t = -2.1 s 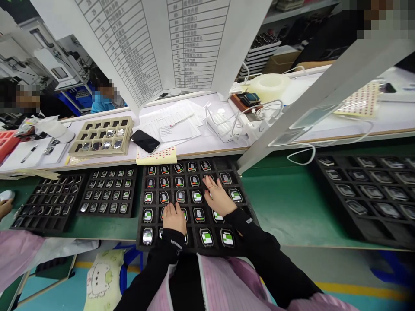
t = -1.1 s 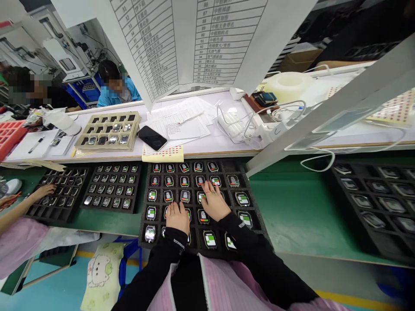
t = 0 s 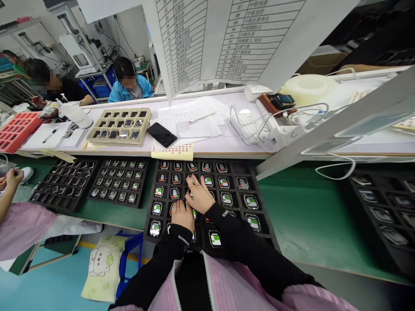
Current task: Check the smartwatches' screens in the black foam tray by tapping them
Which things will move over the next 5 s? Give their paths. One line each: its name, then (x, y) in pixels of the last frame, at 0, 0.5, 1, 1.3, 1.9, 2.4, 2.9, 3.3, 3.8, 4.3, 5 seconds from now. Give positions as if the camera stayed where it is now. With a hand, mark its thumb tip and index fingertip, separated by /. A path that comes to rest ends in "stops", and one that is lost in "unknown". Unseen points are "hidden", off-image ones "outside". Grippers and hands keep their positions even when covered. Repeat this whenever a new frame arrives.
left hand: (188, 211)/(186, 201) (190, 214)/(187, 203) (192, 216)/(189, 206) (189, 213)/(187, 200) (181, 208)/(179, 197) (178, 209)/(173, 197) (181, 208)/(177, 196) (178, 207)/(172, 194) (172, 205)/(168, 195) (179, 205)/(173, 193) (143, 209)/(149, 212)
right hand: (188, 193)/(187, 178) (172, 189)/(172, 178) (165, 191)/(164, 179) (187, 198)/(181, 187) (196, 211)/(199, 192) (193, 213)/(195, 193) (195, 212)/(196, 193) (192, 212)/(194, 192) (192, 196)/(195, 181) (201, 196)/(203, 181) (216, 181)/(223, 169)

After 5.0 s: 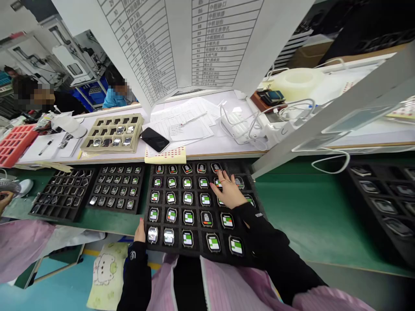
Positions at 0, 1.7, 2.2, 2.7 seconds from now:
right hand: (211, 184)/(218, 170) (231, 194)/(243, 181) (215, 211)/(224, 190) (208, 216)/(219, 192)

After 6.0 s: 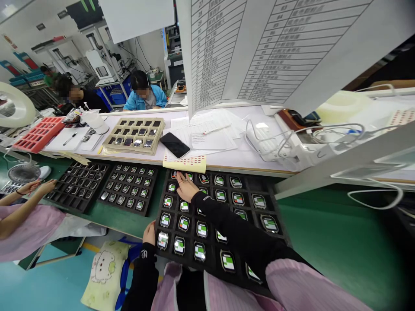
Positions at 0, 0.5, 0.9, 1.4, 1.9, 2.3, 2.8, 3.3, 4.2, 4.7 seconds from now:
square smartwatch: (204, 179) (204, 179) (204, 179) (203, 179) (201, 178) (201, 177) (206, 177) (205, 178) (204, 178) (211, 197)
right hand: (179, 188)/(177, 173) (200, 191)/(197, 176) (211, 187)/(209, 172) (208, 184)/(206, 175) (202, 183)/(201, 174) (199, 180)/(200, 175) (208, 183)/(208, 181) (204, 183)/(210, 174) (202, 179)/(201, 178) (214, 196)/(209, 196)

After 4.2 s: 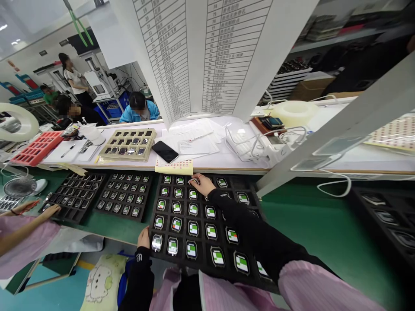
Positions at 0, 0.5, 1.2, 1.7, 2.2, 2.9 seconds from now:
square smartwatch: (195, 181) (201, 198) (207, 200) (204, 199) stops
right hand: (192, 182)/(191, 181) (202, 196)/(198, 197) (204, 205)/(205, 194) (203, 205)/(200, 192) (208, 212)/(203, 198) (202, 204)/(200, 194)

